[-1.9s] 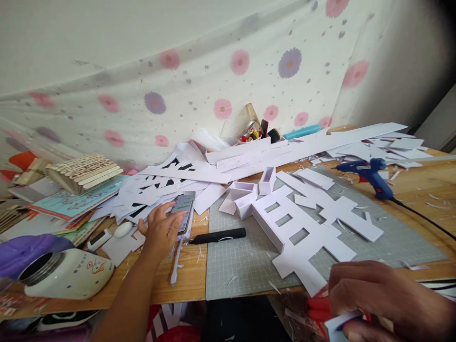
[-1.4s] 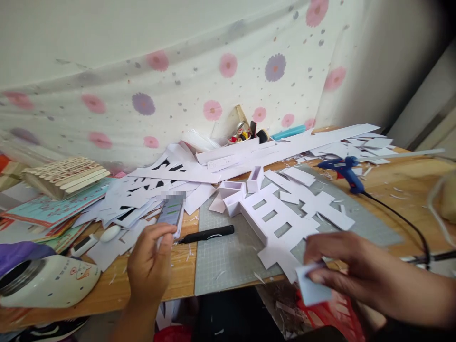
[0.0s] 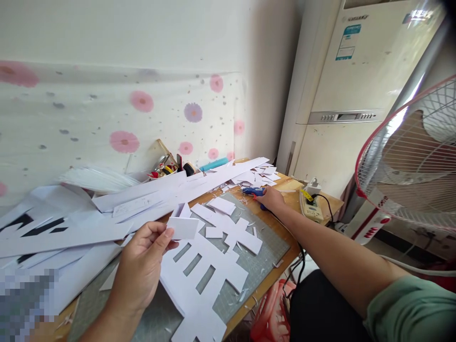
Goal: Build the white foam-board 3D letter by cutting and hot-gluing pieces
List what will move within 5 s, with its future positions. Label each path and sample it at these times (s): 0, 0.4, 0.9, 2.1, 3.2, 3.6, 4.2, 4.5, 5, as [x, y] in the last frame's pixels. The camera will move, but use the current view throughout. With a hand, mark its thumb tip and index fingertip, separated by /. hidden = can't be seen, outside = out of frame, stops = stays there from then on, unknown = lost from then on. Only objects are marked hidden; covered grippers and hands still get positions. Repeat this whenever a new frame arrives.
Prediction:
small white foam-board rectangle: [182, 228] [177, 227] [183, 227] [187, 242] [185, 241] [185, 239] [185, 239] [186, 242] [174, 256]
blue hot glue gun: [256, 192] [250, 179] [252, 217] [255, 225] [255, 236] [255, 242] [256, 243] [256, 239] [260, 214]
left hand: [174, 227]/[167, 230] [169, 227]/[164, 231] [177, 234]/[174, 231] [183, 244]/[185, 242] [182, 243]/[183, 242] [181, 242]/[180, 243] [182, 241]/[181, 244] [181, 244]/[181, 244] [168, 260]/[166, 254]
right hand: [257, 199]/[263, 196] [250, 196]/[257, 192] [237, 242]/[236, 236] [244, 249]/[246, 249] [248, 258]/[255, 250] [250, 266]/[249, 260] [252, 265]/[257, 259] [250, 261]/[259, 254] [256, 240]/[251, 231]

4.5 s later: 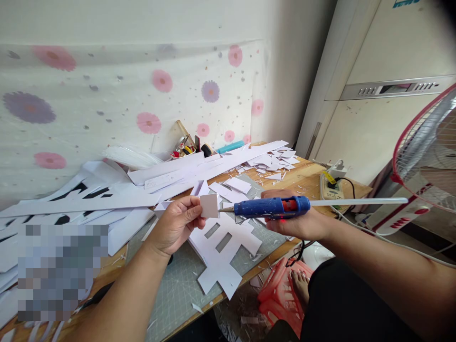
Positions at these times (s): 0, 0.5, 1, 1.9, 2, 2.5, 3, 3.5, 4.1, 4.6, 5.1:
small white foam-board rectangle: [208, 206] [198, 216] [209, 266] [205, 270] [205, 270] [208, 273] [208, 272] [206, 273] [211, 277] stops
blue hot glue gun: [274, 207] [278, 186] [269, 177] [271, 181] [271, 181] [270, 185] [268, 188] [244, 226] [241, 237] [237, 252] [237, 253]
left hand: [205, 207]/[204, 208] [194, 218]/[191, 214] [206, 269]/[209, 262] [200, 261]/[203, 265] [200, 262]/[203, 266] [199, 265]/[203, 271] [198, 269]/[203, 267] [195, 277]/[198, 269] [199, 295]/[210, 293] [203, 302]/[213, 299] [202, 299]/[211, 298]
right hand: [266, 225]/[275, 220] [273, 208]/[268, 201] [268, 199]/[263, 195] [269, 204]/[265, 198] [269, 204]/[265, 199] [265, 206]/[262, 201] [263, 209]/[259, 205] [250, 247]/[248, 239] [254, 249]/[251, 247] [250, 257]/[247, 254] [250, 257]/[249, 254]

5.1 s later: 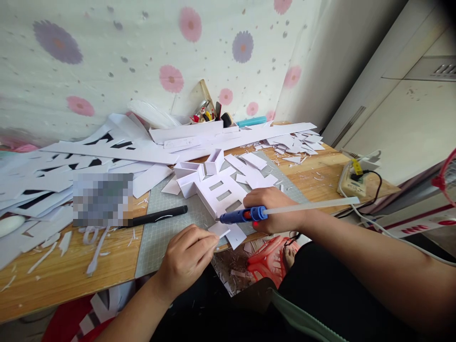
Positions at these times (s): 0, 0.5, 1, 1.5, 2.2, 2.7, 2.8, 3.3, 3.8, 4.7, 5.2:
blue hot glue gun: [246, 216] [250, 213] [253, 211] [253, 208] [257, 205] [265, 202] [267, 202] [271, 203] [269, 203] [270, 182] [270, 181]
left hand: [211, 243]/[220, 243] [209, 239]/[218, 238] [206, 231]/[212, 230] [202, 225]/[207, 224] [207, 221]/[209, 226] [206, 223]/[214, 219] [206, 222]/[214, 219] [210, 221]/[216, 222] [203, 222]/[211, 212] [210, 227]/[207, 236] [206, 226]/[203, 243]
right hand: [257, 221]/[257, 218] [261, 219]/[262, 215] [264, 218]/[266, 211] [264, 215]/[264, 211] [268, 214]/[268, 209] [275, 213]/[277, 208] [276, 213]/[279, 209] [281, 214]/[284, 209] [277, 212]/[280, 209] [260, 195]/[256, 189] [263, 193]/[258, 188]

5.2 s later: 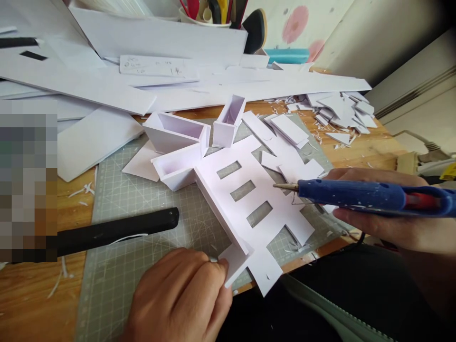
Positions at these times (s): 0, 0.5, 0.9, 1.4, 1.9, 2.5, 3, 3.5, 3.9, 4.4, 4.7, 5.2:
small white foam-board rectangle: [234, 263] [241, 268] [238, 269] [246, 278] [235, 266] [236, 267] [236, 267] [236, 267] [236, 267] [236, 267] [236, 267] [230, 252]
blue hot glue gun: [374, 198] hidden hidden hidden hidden hidden hidden [379, 130] [355, 131] [396, 142] stops
left hand: [218, 269]/[214, 307] [229, 263]/[226, 264] [233, 257]/[229, 280] [225, 263]/[217, 259] [220, 259]/[208, 276] [188, 280]/[194, 259] [183, 308]/[178, 281] [131, 185]/[125, 173] [122, 67]/[120, 71] [142, 104]/[143, 108] [189, 168]/[182, 144] [175, 170]/[183, 151]

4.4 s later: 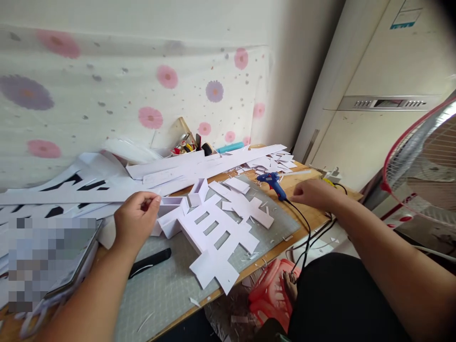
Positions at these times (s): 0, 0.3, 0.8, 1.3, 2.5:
small white foam-board rectangle: [204, 268] [204, 268] [202, 265] [190, 259] [194, 255]
white foam-board letter with slots: [217, 233] [216, 233] [218, 231] [213, 228] [209, 227]
left hand: [159, 199]/[159, 200] [177, 220]/[175, 210] [172, 224]/[175, 214] [170, 209]/[170, 208] [184, 213]/[186, 210]
right hand: [290, 201]/[296, 201] [261, 228]/[253, 224] [250, 234]/[241, 229] [250, 195]/[245, 196] [235, 237]/[218, 211]

